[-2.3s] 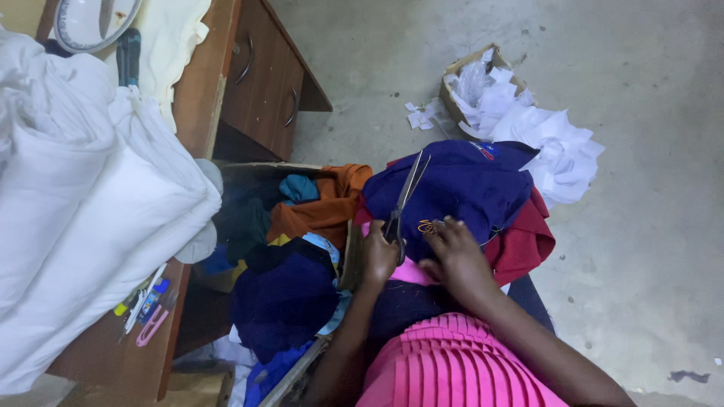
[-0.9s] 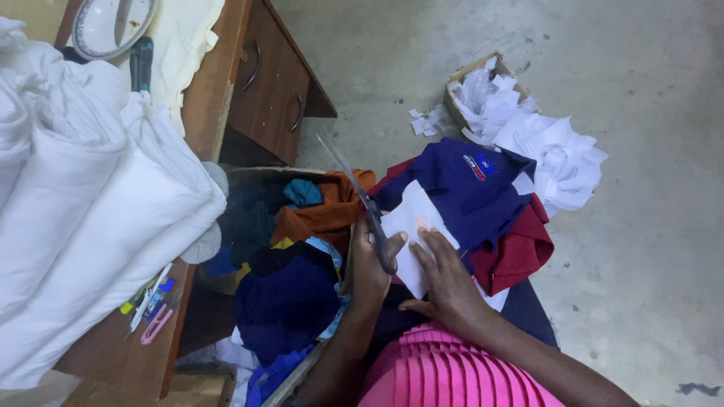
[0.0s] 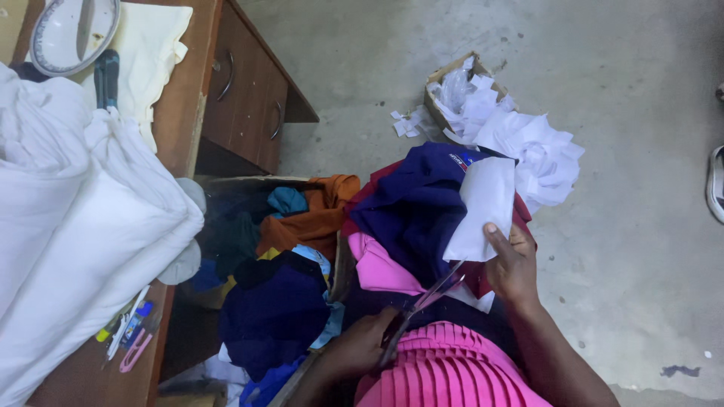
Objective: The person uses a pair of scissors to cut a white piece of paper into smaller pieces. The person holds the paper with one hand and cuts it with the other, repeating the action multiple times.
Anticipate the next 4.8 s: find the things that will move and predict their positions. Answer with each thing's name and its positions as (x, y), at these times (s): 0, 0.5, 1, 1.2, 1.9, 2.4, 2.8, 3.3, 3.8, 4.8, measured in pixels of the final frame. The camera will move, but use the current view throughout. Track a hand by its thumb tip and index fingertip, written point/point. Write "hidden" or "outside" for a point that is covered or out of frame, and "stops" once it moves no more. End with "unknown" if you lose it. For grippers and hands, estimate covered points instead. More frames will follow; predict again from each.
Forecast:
black-handled scissors: (414, 308) (412, 305) (420, 296) (421, 293) (417, 284) (410, 297) (414, 295) (419, 291) (398, 294) (356, 240)
navy blue polo shirt: (416, 209) (414, 207) (417, 204) (414, 206) (420, 201) (418, 203) (420, 204) (422, 202) (430, 206) (433, 210)
white paper with orange stitching: (483, 209) (480, 215) (473, 237) (475, 241) (463, 258) (447, 275) (451, 276) (454, 277) (452, 312) (452, 305)
left hand: (392, 354)/(399, 328) (400, 354)/(399, 323) (409, 334)/(409, 298) (413, 330)/(412, 301) (408, 319)/(405, 289) (397, 339)/(397, 301) (408, 336)/(404, 299) (411, 334)/(409, 308) (373, 325)/(380, 301) (378, 293)/(372, 263)
right hand: (488, 225)/(477, 221) (485, 232)/(473, 222) (468, 264)/(462, 271) (468, 268)/(466, 283) (447, 297)/(445, 288) (447, 283)/(441, 258) (442, 302)/(452, 313) (436, 306)/(440, 307) (474, 292)/(467, 268) (442, 287)/(444, 286)

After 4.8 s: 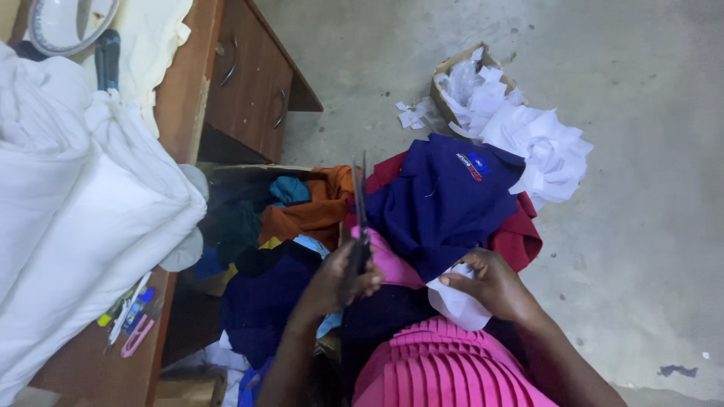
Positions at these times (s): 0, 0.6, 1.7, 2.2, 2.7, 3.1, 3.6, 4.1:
black-handled scissors: (362, 232) (408, 214) (409, 299) (409, 293) (418, 296) (416, 298) (421, 293) (399, 298)
white paper with orange stitching: (457, 300) (445, 285) (476, 284) (464, 286) (445, 287) (443, 284) (442, 277) (430, 299)
left hand: (384, 285)/(378, 255) (427, 237)/(412, 216) (383, 333)/(382, 318) (390, 329)/(397, 303) (397, 336)/(398, 312) (401, 333)/(400, 314) (404, 328)/(404, 309) (365, 324)/(376, 300)
right hand: (447, 281)/(450, 280) (448, 263)/(449, 260) (472, 244)/(478, 251) (460, 255)/(471, 265) (447, 280)/(453, 283) (443, 293)/(444, 298) (439, 298)/(437, 296) (477, 253)/(460, 296)

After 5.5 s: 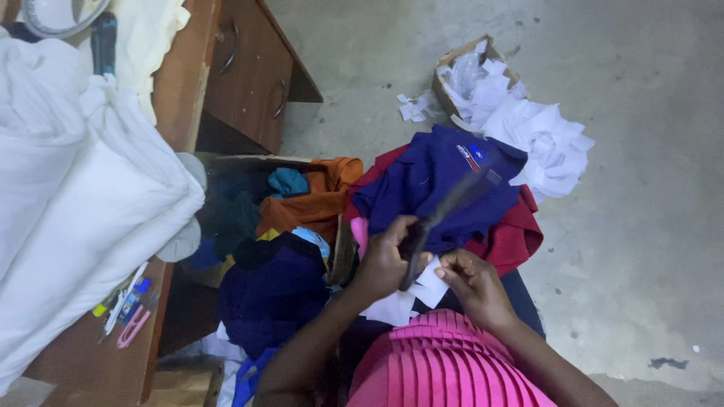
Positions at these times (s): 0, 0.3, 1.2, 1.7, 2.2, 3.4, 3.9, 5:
black-handled scissors: (428, 224) (394, 212) (377, 319) (388, 310) (397, 305) (416, 226) (348, 231) (370, 213)
navy blue polo shirt: (436, 190) (442, 192) (440, 197) (440, 195) (437, 197) (439, 193) (430, 210) (430, 200)
white paper with orange stitching: (412, 294) (420, 289) (427, 287) (421, 294) (409, 302) (435, 308) (483, 299) hidden
white paper with blue and red stitching: hidden hidden hidden hidden hidden hidden (497, 198) (472, 203)
left hand: (432, 257)/(421, 222) (419, 244)/(406, 225) (353, 356)/(358, 349) (366, 341)/(364, 329) (375, 338)/(374, 322) (425, 263)/(399, 222) (368, 274)/(361, 235) (392, 244)/(375, 222)
right hand: (438, 272)/(439, 271) (453, 267)/(454, 271) (453, 260)/(449, 263) (447, 279)/(446, 279) (436, 292)/(437, 288) (450, 300)/(446, 300) (477, 255)/(476, 263) (598, 158)/(600, 165)

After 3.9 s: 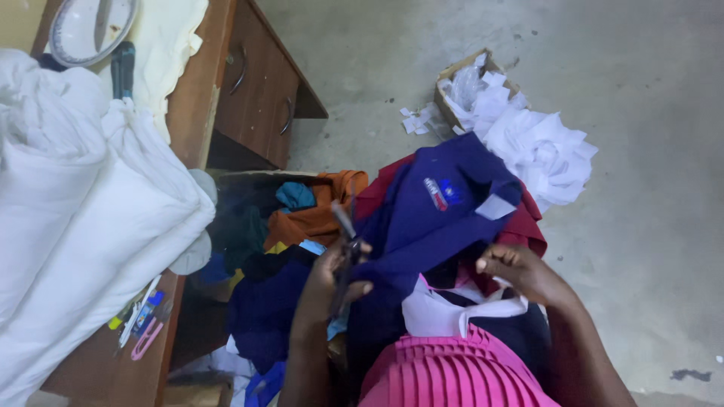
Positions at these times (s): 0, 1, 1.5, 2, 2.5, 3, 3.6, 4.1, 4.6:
black-handled scissors: (352, 244) (373, 226) (463, 175) (428, 204) (385, 213) (374, 221) (420, 229) (354, 214) (385, 193)
navy blue polo shirt: (430, 220) (432, 212) (436, 211) (441, 233) (433, 241) (432, 249) (394, 273) (426, 269) (425, 265)
white paper with blue and red stitching: (494, 207) (472, 213) (474, 208) (472, 271) (433, 293) (434, 305) (443, 231) (444, 243) (454, 224)
left hand: (373, 285)/(365, 247) (395, 255)/(379, 235) (473, 209)/(447, 189) (455, 254)/(449, 228) (407, 264)/(411, 239) (403, 262)/(401, 238) (415, 237)/(413, 231) (396, 236)/(380, 218) (417, 231)/(404, 209)
right hand: (480, 264)/(479, 272) (597, 165)/(600, 172) (493, 200)/(485, 201) (449, 258)/(444, 256) (450, 257)/(442, 249) (456, 258)/(445, 241) (472, 216)/(477, 221) (471, 237)/(482, 229) (432, 267)/(435, 256)

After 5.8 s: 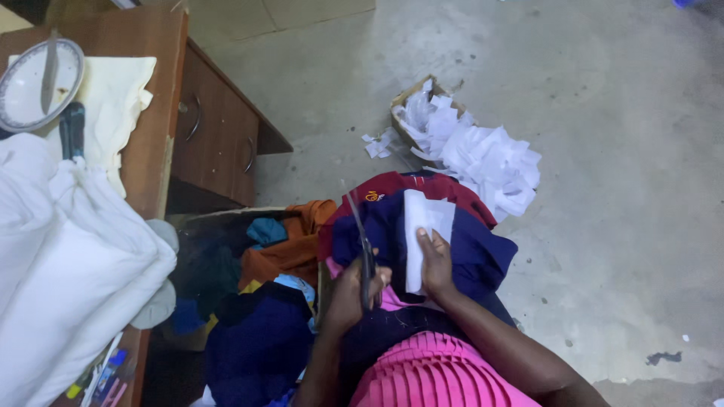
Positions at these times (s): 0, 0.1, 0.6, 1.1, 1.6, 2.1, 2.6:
black-handled scissors: (364, 245) (372, 273) (385, 308) (398, 301) (402, 286) (393, 260) (370, 158)
navy blue polo shirt: (430, 243) (420, 239) (406, 243) (407, 244) (406, 244) (411, 246) (419, 249)
white paper with blue and red stitching: (427, 232) (428, 229) (423, 230) (426, 240) (423, 248) (419, 247) (412, 232)
left hand: (383, 277)/(378, 252) (381, 312)/(381, 296) (379, 356)/(377, 345) (398, 337)/(394, 323) (411, 322)/(411, 316) (403, 299)/(401, 291) (383, 194)/(364, 174)
right hand: (418, 227)/(413, 232) (429, 223)/(422, 223) (428, 221)/(420, 217) (426, 247)/(422, 237) (421, 259)/(419, 266) (421, 269)/(420, 279) (430, 260)/(426, 266)

